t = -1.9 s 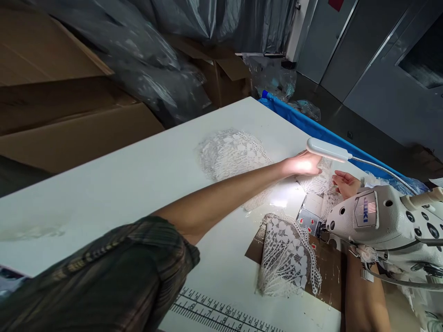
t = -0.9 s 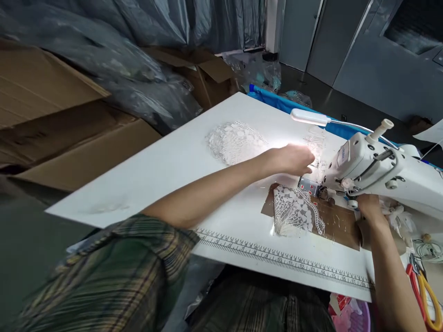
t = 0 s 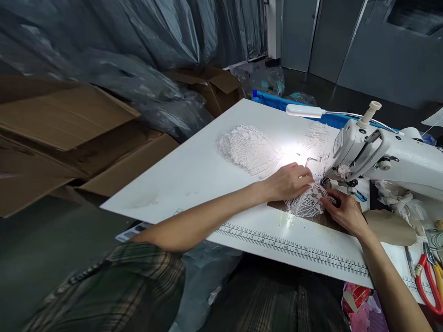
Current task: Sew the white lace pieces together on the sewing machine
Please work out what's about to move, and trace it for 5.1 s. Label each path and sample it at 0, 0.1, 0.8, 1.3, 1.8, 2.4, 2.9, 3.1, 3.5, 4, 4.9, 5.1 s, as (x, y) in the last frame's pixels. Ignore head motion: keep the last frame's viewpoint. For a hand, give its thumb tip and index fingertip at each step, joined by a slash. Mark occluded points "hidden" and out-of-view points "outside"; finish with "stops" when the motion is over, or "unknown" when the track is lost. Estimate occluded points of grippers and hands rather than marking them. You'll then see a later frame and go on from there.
white lace piece: (307, 200) (309, 203) (305, 190) (309, 193) (309, 192) (309, 193) (309, 192) (310, 190) stops
left hand: (310, 186)/(312, 184) (312, 201)/(316, 194) (315, 205)/(320, 201) (315, 202)/(315, 203) (315, 200)/(314, 204) (312, 202)/(315, 205) (312, 205)/(315, 205) (314, 201)/(316, 197) (313, 202)/(314, 195) (313, 195)/(316, 193) stops
right hand: (321, 198)/(320, 195) (322, 198)/(321, 197) (319, 207)/(313, 205) (329, 201)/(321, 194) (324, 205)/(317, 196) (331, 203)/(324, 195) (323, 211)/(314, 203) (323, 212)/(312, 204) (323, 212)/(313, 204) (323, 210)/(313, 201) stops

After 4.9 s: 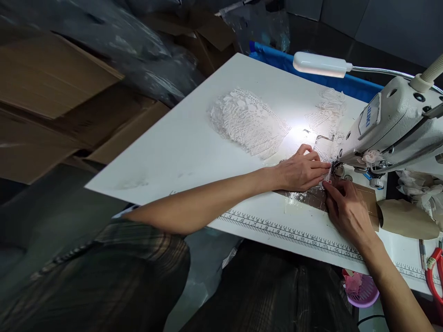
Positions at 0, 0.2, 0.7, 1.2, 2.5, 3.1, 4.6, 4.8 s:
white lace piece: (318, 172) (319, 172) (320, 174) (319, 172) (320, 167) (319, 167) (325, 154) (325, 153)
right hand: (329, 195)/(322, 182) (331, 195)/(322, 183) (340, 190)/(330, 181) (334, 196)/(323, 187) (333, 196)/(323, 184) (334, 194)/(324, 182) (349, 188)/(345, 180) (348, 189)/(344, 182)

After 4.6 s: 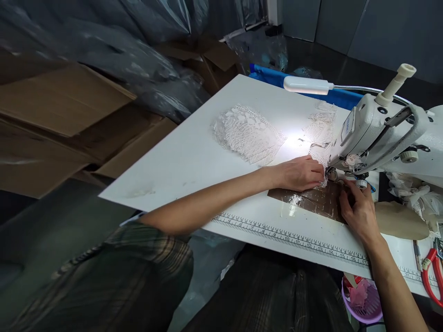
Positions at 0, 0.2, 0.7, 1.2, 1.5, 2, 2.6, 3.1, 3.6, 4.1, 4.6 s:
white lace piece: (318, 160) (318, 159) (320, 160) (318, 159) (318, 161) (318, 160) (318, 158) (318, 156) (320, 155) (320, 154) (318, 149)
left hand: (321, 181)/(320, 182) (321, 182)/(321, 182) (322, 175)/(322, 179) (323, 180)/(320, 181) (320, 182)/(321, 184) (321, 182)/(320, 184) (320, 183)/(318, 186) (316, 185)/(318, 185) (318, 184)/(321, 177) (319, 184)/(321, 175) (322, 177)/(327, 170)
right hand: (342, 192)/(339, 184) (342, 193)/(338, 186) (339, 194)/(333, 185) (332, 192)/(323, 181) (335, 191)/(326, 180) (336, 191)/(326, 180) (332, 194)/(322, 183) (331, 195)/(322, 182) (336, 193)/(331, 183) (342, 185)/(340, 187) (342, 193)/(340, 190)

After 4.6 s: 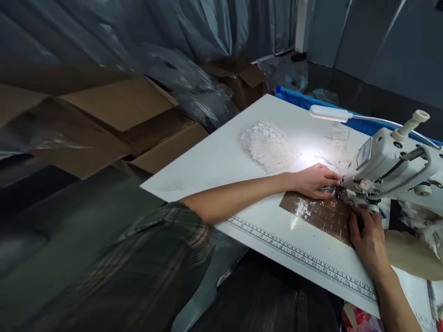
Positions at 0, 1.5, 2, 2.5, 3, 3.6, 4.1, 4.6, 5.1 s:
white lace piece: hidden (303, 202) (310, 208) (334, 260) (315, 212) (315, 215) (317, 217) (314, 204) (321, 201)
left hand: (333, 195)/(339, 189) (307, 183)/(301, 184) (320, 194)/(316, 195) (344, 262)/(352, 259) (309, 189)/(315, 182) (333, 206)/(332, 206) (332, 207)/(326, 207) (330, 193)/(327, 185) (327, 209)/(322, 210)

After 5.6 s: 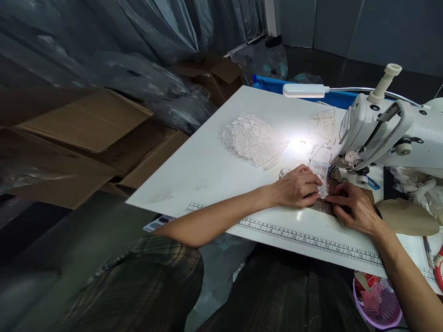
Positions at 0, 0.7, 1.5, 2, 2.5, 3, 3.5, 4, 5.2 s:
white lace piece: (315, 184) (315, 185) (316, 183) (317, 183) (317, 183) (315, 182) (316, 182) (316, 182) (305, 186)
left hand: (320, 194)/(315, 196) (319, 191)/(324, 180) (317, 185)/(316, 189) (318, 189)/(325, 186) (317, 189)/(318, 194) (317, 190)/(318, 195) (317, 192)/(316, 197) (317, 193)/(318, 197) (321, 174)/(313, 172)
right hand: (334, 204)/(322, 200) (332, 198)/(320, 191) (336, 201)/(322, 197) (336, 203)/(322, 199) (335, 203)/(322, 199) (337, 193)/(326, 183) (336, 191)/(327, 180) (335, 200)/(321, 193) (334, 199)/(321, 193)

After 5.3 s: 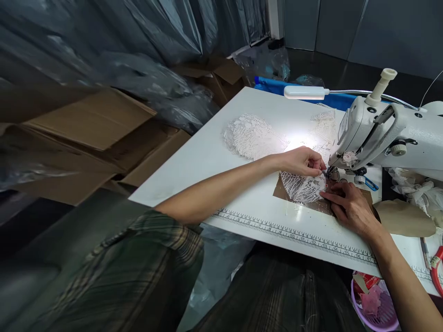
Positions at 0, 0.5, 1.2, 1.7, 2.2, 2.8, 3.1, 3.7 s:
left hand: (320, 174)/(312, 174) (324, 165)/(319, 162) (320, 187)/(320, 177) (315, 172)/(312, 176) (320, 167)/(318, 168) (322, 176)/(317, 177) (324, 174)/(325, 175) (322, 191)/(322, 184)

